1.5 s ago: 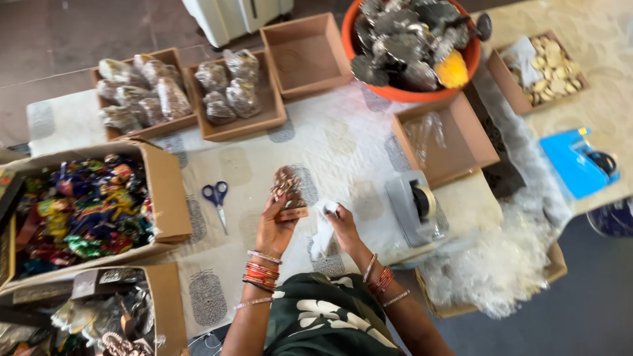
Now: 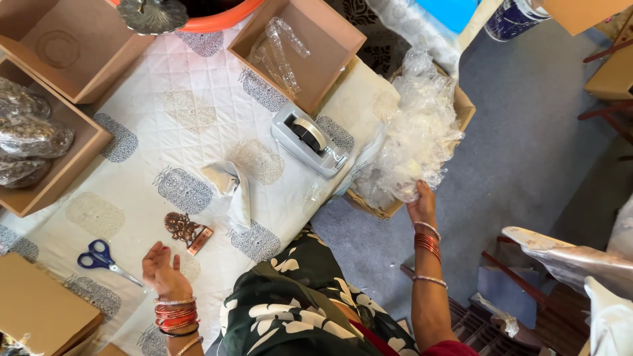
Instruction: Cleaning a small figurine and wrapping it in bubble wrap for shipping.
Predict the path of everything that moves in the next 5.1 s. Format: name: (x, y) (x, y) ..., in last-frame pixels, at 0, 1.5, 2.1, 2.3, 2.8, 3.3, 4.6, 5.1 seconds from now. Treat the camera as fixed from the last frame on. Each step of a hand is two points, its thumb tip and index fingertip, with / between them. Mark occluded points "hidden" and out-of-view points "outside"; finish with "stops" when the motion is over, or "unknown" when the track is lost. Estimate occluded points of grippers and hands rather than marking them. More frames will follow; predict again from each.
bubble wrap sheet: (415, 173) (164, 255) (143, 253) (143, 262) (173, 255) (173, 238) (180, 240) (183, 233)
left hand: (164, 252)/(157, 246) (133, 262)/(138, 262) (59, 277)/(91, 281) (74, 266)/(97, 263) (153, 255)/(170, 246) (131, 267)/(153, 255) (202, 259)/(199, 262) (191, 247)/(162, 259)
right hand: (417, 181)/(412, 175) (218, 230)/(204, 221) (242, 237)/(229, 219) (256, 214)/(249, 196) (169, 222)/(160, 219) (187, 198)/(169, 164) (142, 223)/(115, 210) (198, 230)/(196, 200)

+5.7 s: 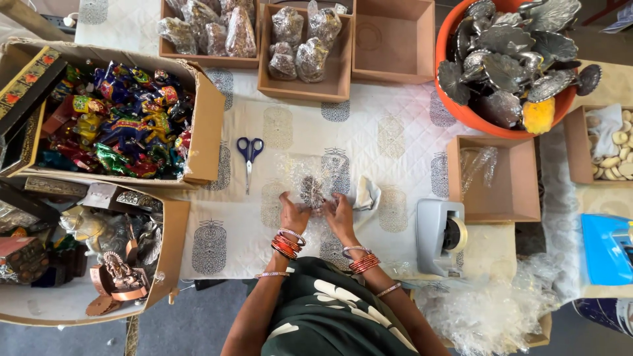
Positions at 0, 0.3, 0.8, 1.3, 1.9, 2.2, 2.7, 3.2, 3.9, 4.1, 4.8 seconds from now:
small copper figurine: (312, 193) (315, 195) (315, 200) (326, 197) (351, 212) (353, 204) (353, 203) (351, 198) (328, 221) (324, 221) (321, 228)
bubble wrap sheet: (314, 185) (316, 196) (316, 202) (321, 194) (334, 207) (346, 211) (345, 201) (350, 198) (321, 207) (321, 210) (317, 219)
left hand: (309, 208)/(289, 192) (304, 205)/(287, 194) (305, 208)/(307, 207) (307, 206)/(309, 205) (324, 219)/(329, 221) (320, 248)/(318, 183) (319, 219)/(315, 196) (321, 220)/(318, 216) (296, 210)/(299, 218) (294, 212)/(295, 214) (295, 223)/(309, 212)
right hand: (325, 202)/(335, 192) (334, 201)/(333, 200) (334, 202)/(331, 204) (364, 199)/(342, 201) (364, 219)/(363, 210) (364, 213)/(365, 210) (363, 210)/(361, 207) (362, 208)/(365, 215) (393, 218)/(353, 201) (372, 214)/(362, 203) (369, 209)/(353, 194)

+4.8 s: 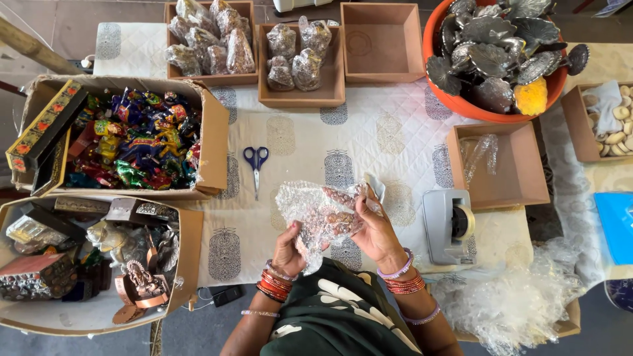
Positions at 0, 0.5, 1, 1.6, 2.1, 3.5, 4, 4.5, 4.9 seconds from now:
small copper figurine: (322, 226) (324, 218) (329, 214) (336, 217) (345, 208) (340, 207) (344, 209) (344, 218) (329, 218)
bubble wrap sheet: (316, 217) (329, 220) (332, 219) (342, 212) (384, 218) (344, 207) (346, 205) (351, 217) (343, 212)
left hand: (298, 224)/(311, 214) (301, 224)/(309, 219) (324, 227)/(324, 202) (302, 217)/(314, 199) (272, 219)/(310, 215) (309, 209)/(311, 207) (309, 211)/(308, 210) (315, 215)/(317, 199) (304, 218)/(307, 216)
right hand: (362, 199)/(346, 188) (380, 192)/(371, 183) (388, 204)/(362, 195) (366, 209)/(362, 205) (376, 206)/(370, 199) (371, 204)/(370, 199) (381, 200)/(373, 190) (377, 201)/(371, 195) (387, 215)/(411, 204)

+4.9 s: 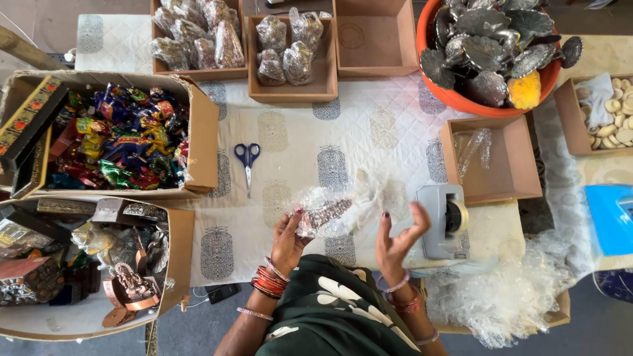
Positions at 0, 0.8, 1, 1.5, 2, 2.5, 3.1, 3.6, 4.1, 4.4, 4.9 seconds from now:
small copper figurine: (322, 215) (339, 220) (342, 222) (339, 219) (334, 216) (335, 213) (326, 190) (336, 195) stops
bubble wrap sheet: (336, 209) (335, 217) (338, 223) (335, 218) (332, 213) (332, 206) (326, 186) (328, 183) (328, 182) (331, 191) (324, 193)
left hand: (297, 215)/(300, 212) (312, 220)/(308, 207) (311, 219)/(310, 216) (301, 216)/(300, 215) (310, 214)/(310, 210) (316, 221)/(316, 221) (309, 206)/(308, 206) (317, 216)/(310, 218) (329, 227)/(326, 229) (307, 217)/(304, 212) (318, 221)/(319, 217)
right hand: (380, 212)/(404, 201) (360, 220)/(361, 199) (362, 223)/(361, 202) (360, 219)/(362, 201) (356, 215)/(358, 197) (358, 208)/(362, 183) (330, 241)/(327, 236) (349, 232)/(355, 225) (350, 224)/(351, 213) stops

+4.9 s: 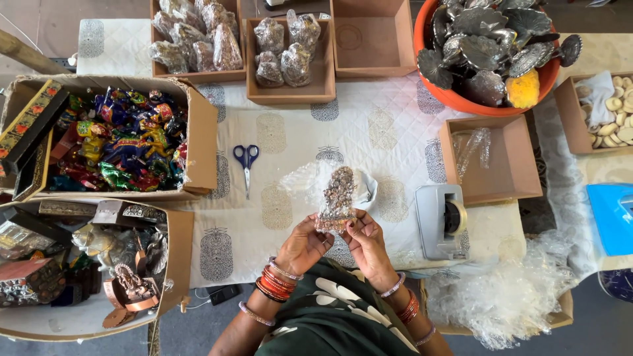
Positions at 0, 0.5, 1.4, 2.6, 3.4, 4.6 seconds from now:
small copper figurine: (337, 200) (343, 194) (337, 195) (312, 201) (323, 202) (297, 221)
bubble wrap sheet: (324, 193) (337, 186) (338, 188) (327, 201) (334, 196) (326, 221)
left hand: (318, 221)/(319, 216) (303, 213)/(317, 209) (315, 214)/(316, 209) (294, 199)/(308, 191) (305, 202)/(321, 197) (299, 217)/(314, 213)
right hand: (350, 225)/(352, 213) (346, 223)/(350, 212) (337, 225)/(343, 217) (356, 239)/(355, 193) (343, 208)/(344, 199) (372, 230)/(348, 198)

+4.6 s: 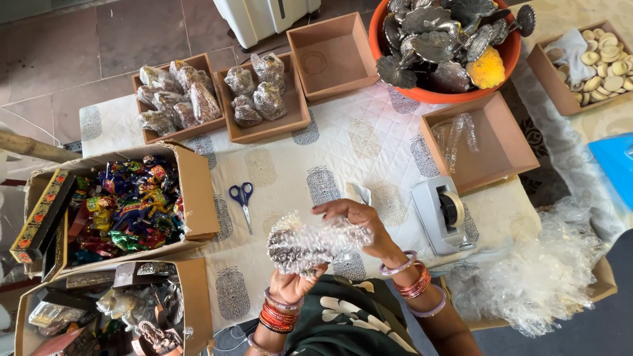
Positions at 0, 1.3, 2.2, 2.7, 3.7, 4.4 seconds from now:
small copper figurine: (293, 248) (284, 248) (318, 261) stops
bubble wrap sheet: (315, 243) (295, 249) (321, 267) (325, 267) (325, 268) (332, 275)
left hand: (294, 244)/(308, 237) (281, 231)/(298, 230) (306, 238)/(324, 234) (303, 235)/(321, 232) (307, 236)/(323, 233) (307, 238)/(327, 238)
right hand: (347, 245)/(323, 219) (307, 306)/(311, 259) (323, 237)/(317, 232) (328, 253)/(330, 228) (331, 278)/(335, 266) (338, 247)/(336, 250)

